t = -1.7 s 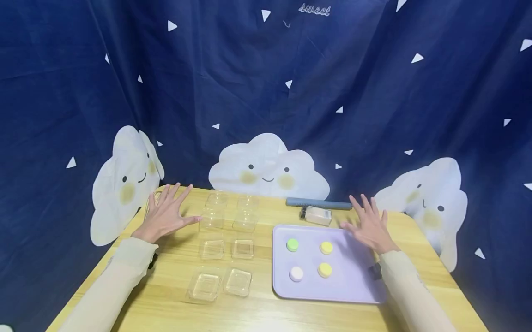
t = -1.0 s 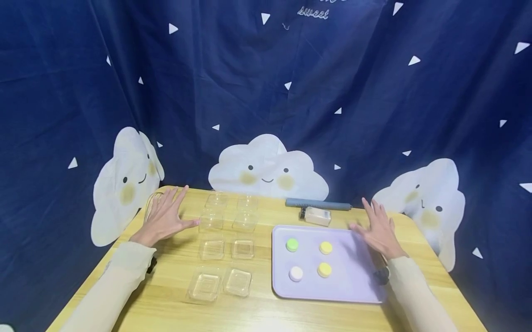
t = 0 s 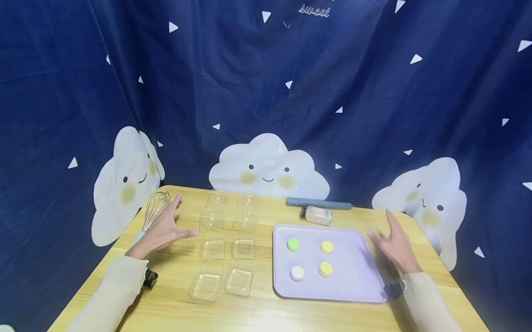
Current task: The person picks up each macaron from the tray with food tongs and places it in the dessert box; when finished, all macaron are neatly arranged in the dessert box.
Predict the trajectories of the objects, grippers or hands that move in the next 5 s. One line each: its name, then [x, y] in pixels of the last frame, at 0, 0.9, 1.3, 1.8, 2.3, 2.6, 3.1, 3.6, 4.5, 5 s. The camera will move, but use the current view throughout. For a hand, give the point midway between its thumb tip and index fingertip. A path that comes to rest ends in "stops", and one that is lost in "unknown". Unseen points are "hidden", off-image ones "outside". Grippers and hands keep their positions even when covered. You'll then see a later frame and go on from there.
metal food tongs: hidden [382, 250] [382, 250] [382, 250] [383, 250] [383, 250] [382, 249] [384, 244] [349, 222] [321, 226]
left hand: [185, 212] [193, 236] [199, 244] [203, 246] [206, 246] stops
right hand: [379, 220] [388, 241] [387, 245] [386, 249] [383, 253] [384, 254] [384, 255] [385, 244] [349, 224] [322, 229]

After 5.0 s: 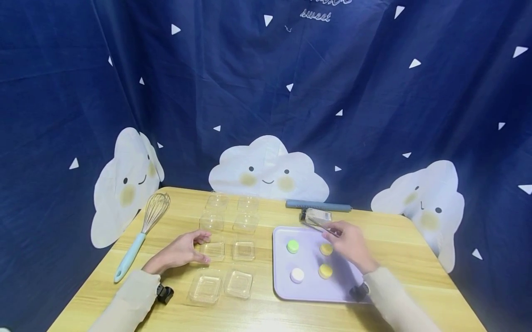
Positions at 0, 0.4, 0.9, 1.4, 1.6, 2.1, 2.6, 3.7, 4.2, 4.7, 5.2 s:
metal food tongs: [322, 228] [309, 240] [306, 245] [307, 246] [306, 249] [306, 250] [305, 245] [304, 210] [293, 201] [275, 201] [250, 209]
green macaron: [293, 246] [293, 246] [293, 246] [293, 246] [293, 245] [293, 245] [292, 240] [293, 201] [281, 192] [261, 193] [236, 204]
right hand: [322, 231] [310, 244] [307, 250] [308, 252] [308, 254] [308, 255] [308, 252] [307, 215] [296, 206] [277, 207] [253, 214]

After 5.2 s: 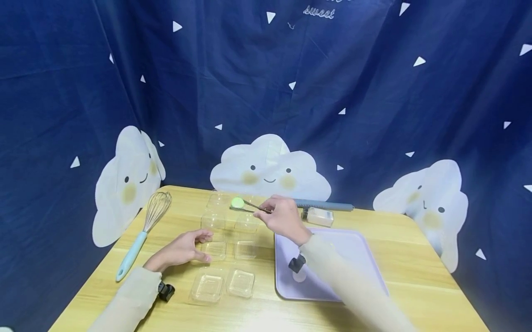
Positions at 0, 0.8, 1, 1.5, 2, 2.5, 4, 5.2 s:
metal food tongs: [252, 208] [229, 238] [228, 241] [225, 243] [224, 242] [226, 239] [280, 203] [354, 213]
green macaron: [238, 203] [215, 239] [214, 243] [211, 246] stops
left hand: [210, 247] [210, 247] [210, 247] [211, 248] [209, 247] [209, 247] [214, 227] [238, 234]
right hand: [255, 214] [233, 242] [231, 244] [228, 246] [228, 246] [230, 243] [281, 206] [357, 217]

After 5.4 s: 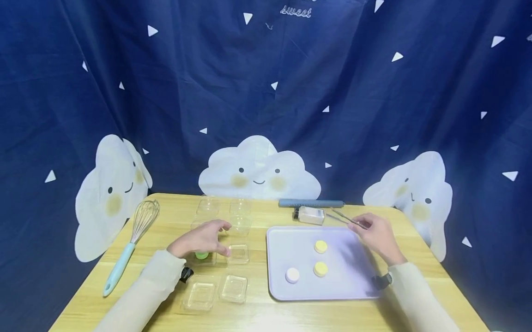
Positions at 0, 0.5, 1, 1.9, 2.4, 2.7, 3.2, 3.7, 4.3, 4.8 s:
metal food tongs: [346, 219] [339, 242] [335, 248] [335, 250] [335, 247] [335, 235] [332, 216] [324, 203] [303, 195] [284, 198]
yellow macaron: [320, 246] [320, 246] [320, 246] [321, 245] [321, 241] [321, 227] [317, 207] [308, 194] [286, 187] [268, 191]
right hand: [350, 224] [345, 248] [340, 254] [340, 257] [340, 254] [339, 242] [336, 222] [327, 209] [307, 202] [288, 204]

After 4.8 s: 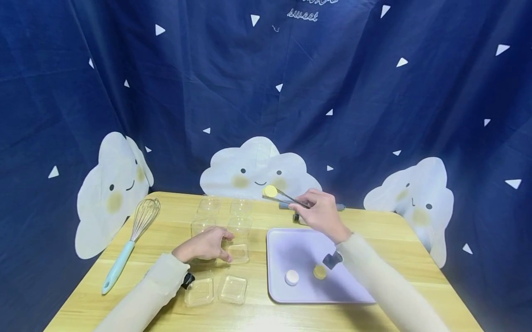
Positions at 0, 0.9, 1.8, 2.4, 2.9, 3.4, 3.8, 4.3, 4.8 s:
metal food tongs: [287, 200] [255, 236] [251, 247] [252, 247] [254, 243] [262, 229] [274, 218] [298, 221] [314, 241]
yellow macaron: [270, 192] [240, 234] [236, 249] stops
left hand: [232, 250] [232, 251] [232, 251] [232, 251] [231, 250] [230, 234] [221, 233] [201, 262] [191, 277]
right hand: [291, 206] [260, 241] [254, 252] [255, 250] [259, 246] [264, 233] [276, 221] [300, 227] [319, 247]

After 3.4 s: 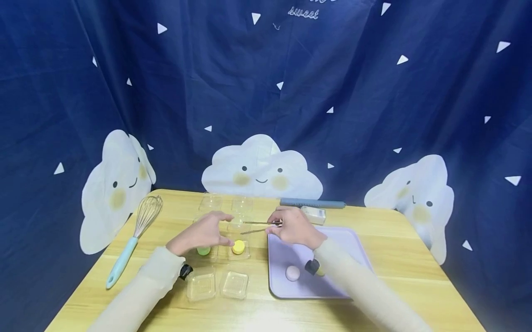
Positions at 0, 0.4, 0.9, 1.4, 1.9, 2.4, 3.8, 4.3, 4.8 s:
metal food tongs: [263, 226] [275, 215] [298, 218] [315, 237] [316, 263] [312, 270] [308, 274] [312, 263] [318, 228]
pale pink macaron: [293, 273] [293, 273] [293, 273] [293, 273] [293, 273] [293, 273] [292, 271] [296, 258] [302, 219]
left hand: [231, 231] [223, 230] [203, 258] [194, 273] [194, 282] stops
right hand: [266, 229] [277, 218] [301, 223] [319, 244] [320, 269] [317, 275] [314, 281] [318, 271] [323, 236]

